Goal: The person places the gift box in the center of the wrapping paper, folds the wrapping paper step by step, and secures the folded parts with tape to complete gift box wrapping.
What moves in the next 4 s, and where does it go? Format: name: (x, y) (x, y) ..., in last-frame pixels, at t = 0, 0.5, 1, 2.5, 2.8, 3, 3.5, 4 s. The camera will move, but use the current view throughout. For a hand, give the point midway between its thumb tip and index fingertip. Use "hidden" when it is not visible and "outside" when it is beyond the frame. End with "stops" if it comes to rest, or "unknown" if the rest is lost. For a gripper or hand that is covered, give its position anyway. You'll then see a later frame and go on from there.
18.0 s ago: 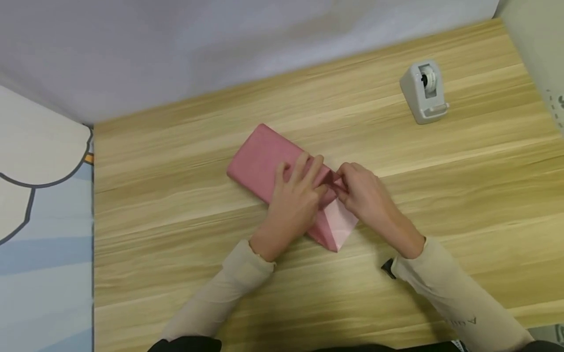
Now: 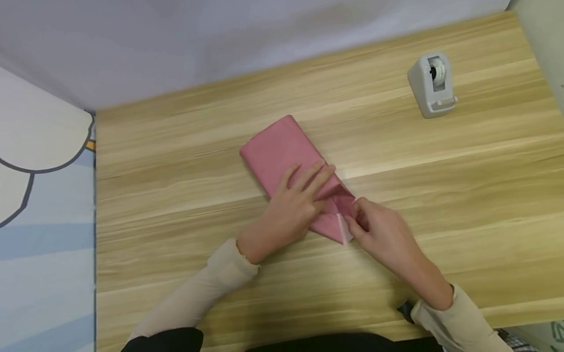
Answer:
left hand: (314, 205) (312, 210) (314, 219) (325, 219) (327, 217) (327, 218) (322, 218) (318, 224)
right hand: (345, 217) (346, 214) (339, 209) (328, 204) unknown

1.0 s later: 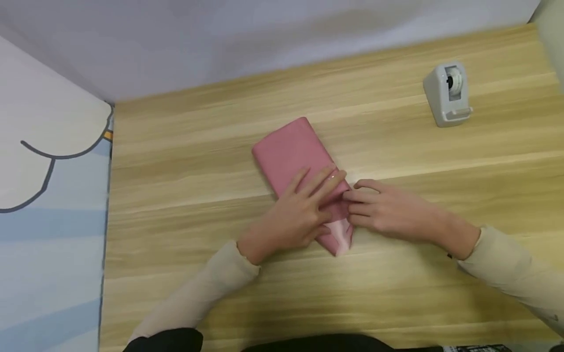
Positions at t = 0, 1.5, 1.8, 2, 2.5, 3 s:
left hand: (322, 221) (333, 220) (335, 219) (335, 220) (330, 220) (326, 225)
right hand: (348, 212) (336, 206) unknown

